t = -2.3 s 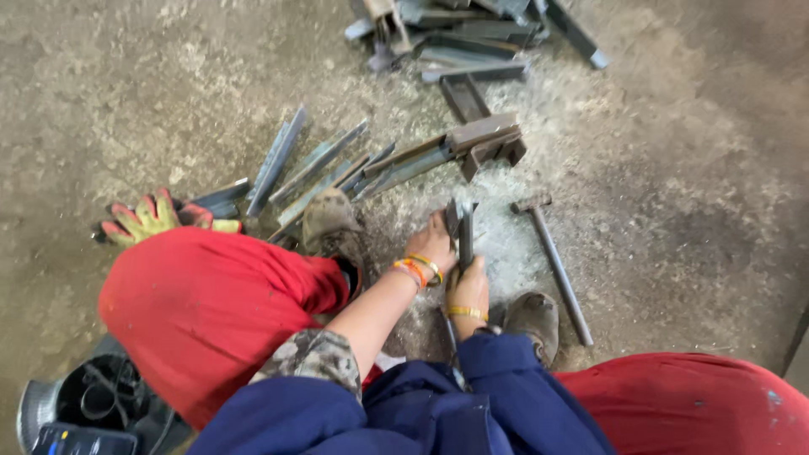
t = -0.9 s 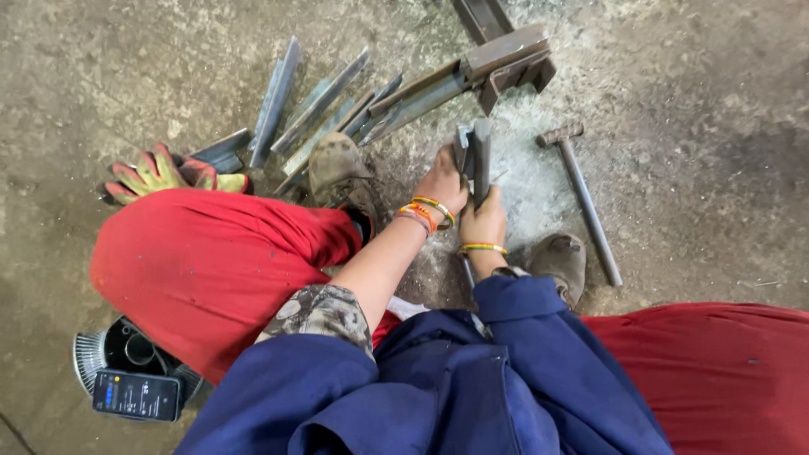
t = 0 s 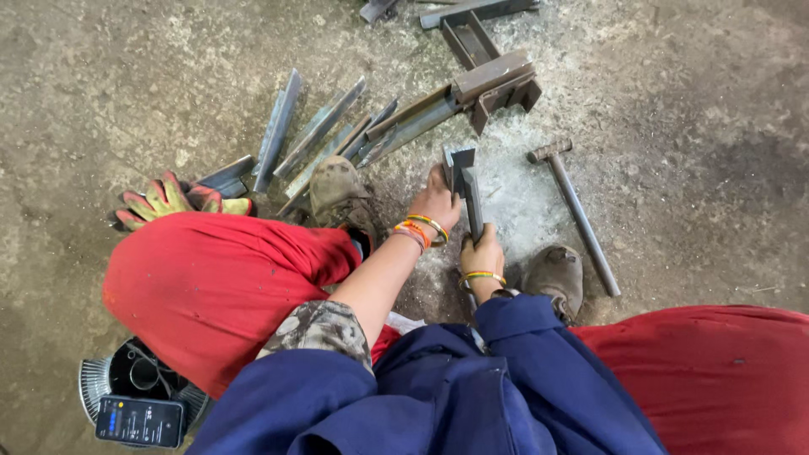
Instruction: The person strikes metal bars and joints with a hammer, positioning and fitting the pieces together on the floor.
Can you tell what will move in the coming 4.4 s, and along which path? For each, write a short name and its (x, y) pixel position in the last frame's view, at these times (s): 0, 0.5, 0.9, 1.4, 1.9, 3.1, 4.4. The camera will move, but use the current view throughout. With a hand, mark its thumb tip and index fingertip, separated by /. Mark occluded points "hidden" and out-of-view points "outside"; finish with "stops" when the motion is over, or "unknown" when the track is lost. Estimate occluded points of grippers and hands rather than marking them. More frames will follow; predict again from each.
blue-grey steel angle bar: (456, 171) (462, 171) (469, 179) (475, 176) (471, 176) (449, 166) (458, 167)
steel chisel: (473, 209) (484, 187) (485, 195) (537, 161) (524, 173) (476, 188) (474, 208)
left hand: (455, 194)/(437, 162) (463, 200)/(446, 168) (464, 202)/(456, 169) (468, 199)/(454, 170) (464, 199)/(449, 168) (453, 187)/(430, 155) (456, 190)/(442, 158)
right hand: (468, 234)/(481, 229) (475, 216)/(487, 209) (475, 218)/(486, 215) (500, 188)/(517, 188) (493, 193)/(510, 195) (470, 213)/(487, 212) (468, 232)/(484, 228)

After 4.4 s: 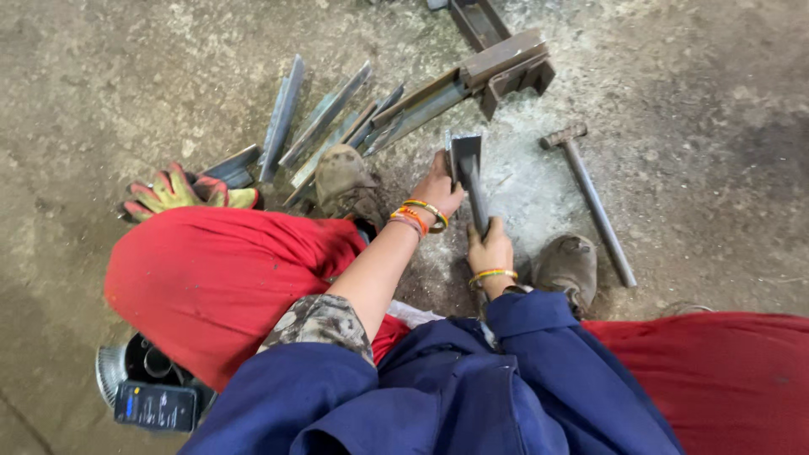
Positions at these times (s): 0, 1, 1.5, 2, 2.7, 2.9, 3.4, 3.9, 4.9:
blue-grey steel angle bar: (460, 158) (467, 164) (465, 167) (467, 170) (464, 163) (452, 207) (459, 226) (469, 222) (472, 218)
steel chisel: (477, 200) (486, 194) (485, 191) (483, 192) (522, 209) (517, 214) (472, 234) (476, 217) (475, 197)
left hand: (458, 182)/(443, 149) (461, 189)/(449, 153) (461, 190)/(450, 153) (461, 193)/(452, 160) (455, 184)/(440, 162) (443, 199)/(436, 193) (445, 246)/(436, 246) (458, 245)/(451, 250) (458, 243)/(459, 263)
right hand: (471, 225)/(487, 221) (478, 218)/(492, 224) (476, 214)/(489, 217) (475, 215)/(490, 221) (504, 221)/(506, 236) (501, 227)/(500, 239) (471, 250)/(487, 243) (475, 237)/(484, 224) (476, 213)/(486, 205)

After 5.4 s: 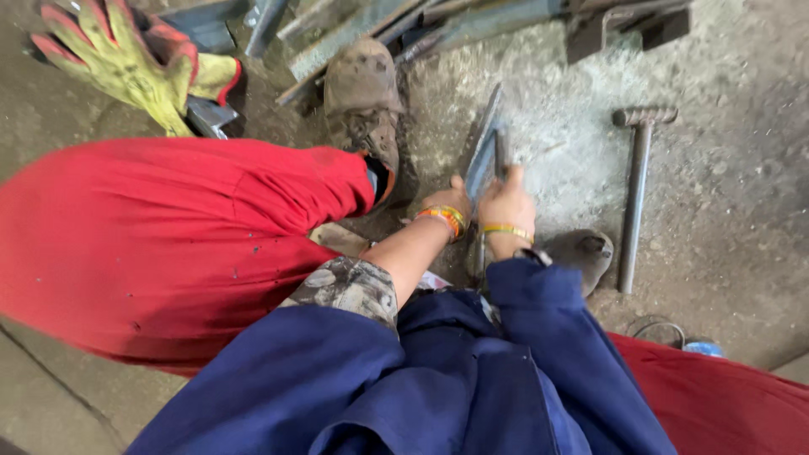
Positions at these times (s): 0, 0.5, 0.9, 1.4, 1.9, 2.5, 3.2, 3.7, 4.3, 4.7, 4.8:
steel chisel: (501, 155) (504, 132) (501, 140) (499, 146) (497, 142) (497, 137) (501, 136) (500, 147) (510, 133) (515, 133) (507, 158)
left hand: (462, 193)/(452, 192) (456, 190)/(450, 192) (462, 196)/(454, 193) (463, 199)/(451, 190) (460, 187)/(450, 200) (462, 184)/(451, 197) (460, 185)/(447, 208) (466, 185)/(453, 199) stops
right hand: (496, 181)/(508, 169) (500, 153)/(509, 139) (495, 168)/(508, 154) (493, 171)/(507, 160) (493, 164)/(506, 153) (493, 163)/(505, 153) (496, 161)/(508, 151) (496, 174)/(511, 159) (505, 154)/(518, 141) (510, 162)/(521, 154) (499, 187)/(512, 174)

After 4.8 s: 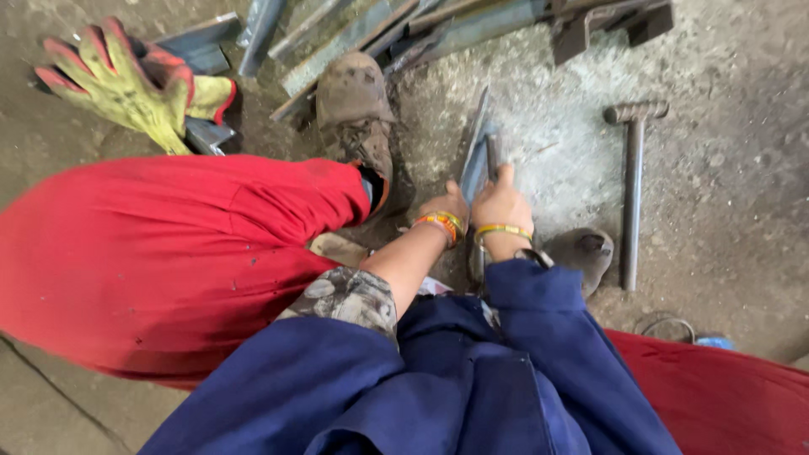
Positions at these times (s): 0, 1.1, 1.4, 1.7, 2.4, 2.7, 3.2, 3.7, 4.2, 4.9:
blue-grey steel angle bar: (474, 157) (471, 155) (467, 162) (471, 156) (457, 151) (462, 162) (461, 168) (464, 161) (471, 144) (471, 155)
steel chisel: (494, 157) (492, 147) (486, 155) (492, 138) (493, 131) (487, 134) (492, 135) (542, 154) (483, 133) (479, 121)
left hand: (457, 189)/(444, 197) (455, 197)/(443, 194) (454, 204)/(441, 192) (454, 187)/(443, 205) (445, 183)/(431, 200) (451, 195)/(440, 199) (448, 196)/(435, 198) (446, 188)/(443, 158) (456, 225)/(463, 182) (424, 228)/(450, 189)
right hand: (488, 186)/(500, 172) (486, 177)/(498, 162) (477, 188)/(489, 174) (484, 167)/(495, 154) (483, 153)/(495, 145) (487, 152)/(496, 144) (503, 146)/(515, 137) (533, 178)/(550, 165) (473, 159)/(488, 148) (474, 146)/(489, 133)

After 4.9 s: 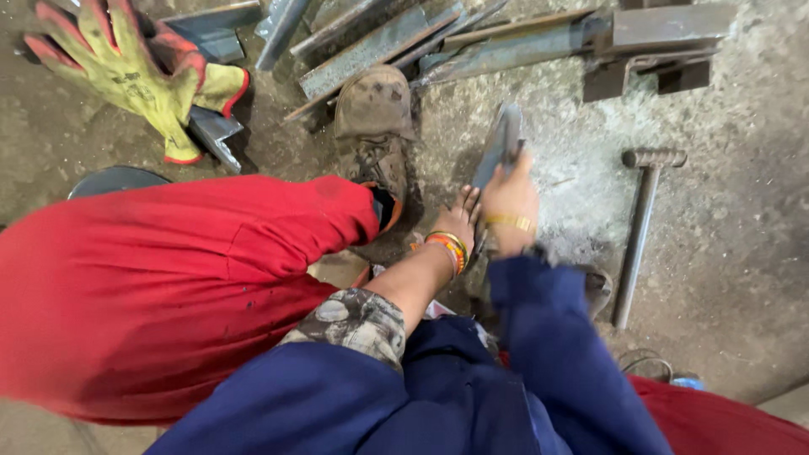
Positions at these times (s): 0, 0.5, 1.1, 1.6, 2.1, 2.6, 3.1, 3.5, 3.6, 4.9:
blue-grey steel angle bar: (490, 167) (486, 160) (486, 160) (484, 159) (483, 162) (488, 152) (498, 143) (487, 152) (490, 151) (492, 165)
steel chisel: (511, 142) (507, 127) (498, 147) (510, 105) (498, 141) (498, 130) (510, 113) (496, 131) (495, 148) (502, 178)
left hand: (427, 235)/(461, 198) (455, 238)/(479, 200) (471, 231)/(475, 203) (470, 223)/(481, 200) (483, 220)/(487, 186) (477, 219)/(480, 194) (482, 217)/(488, 187) (481, 218)/(483, 196) (482, 221)/(486, 191) (462, 256)/(487, 197)
right hand: (499, 169)/(518, 157) (496, 164)/(512, 150) (490, 170)/(506, 157) (501, 138)/(515, 128) (489, 173)/(504, 160) (488, 156)/(504, 142) (492, 153)/(514, 136) (486, 166)/(504, 150) (484, 176)/(502, 161) (500, 200)/(513, 186)

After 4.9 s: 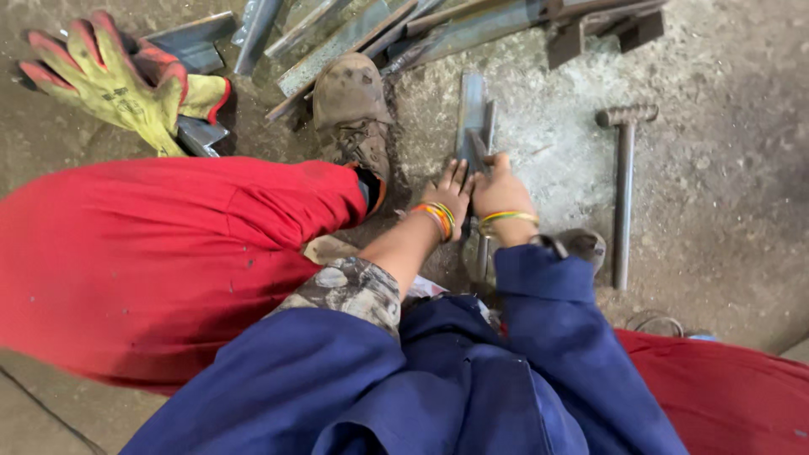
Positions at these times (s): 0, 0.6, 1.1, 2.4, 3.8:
blue-grey steel angle bar: (470, 145) (461, 133) (497, 137) (481, 127) (487, 138)
steel chisel: (479, 152) (584, 199) (587, 208) (536, 192) (502, 128)
left hand: (455, 235)/(470, 176) (478, 157)/(489, 145) (521, 145)/(517, 144) (502, 183)/(527, 148) (528, 135)/(527, 129)
right hand: (480, 172)/(491, 158) (579, 218)/(571, 218) (584, 230)/(576, 229) (533, 206)/(549, 201) (496, 244)/(504, 244)

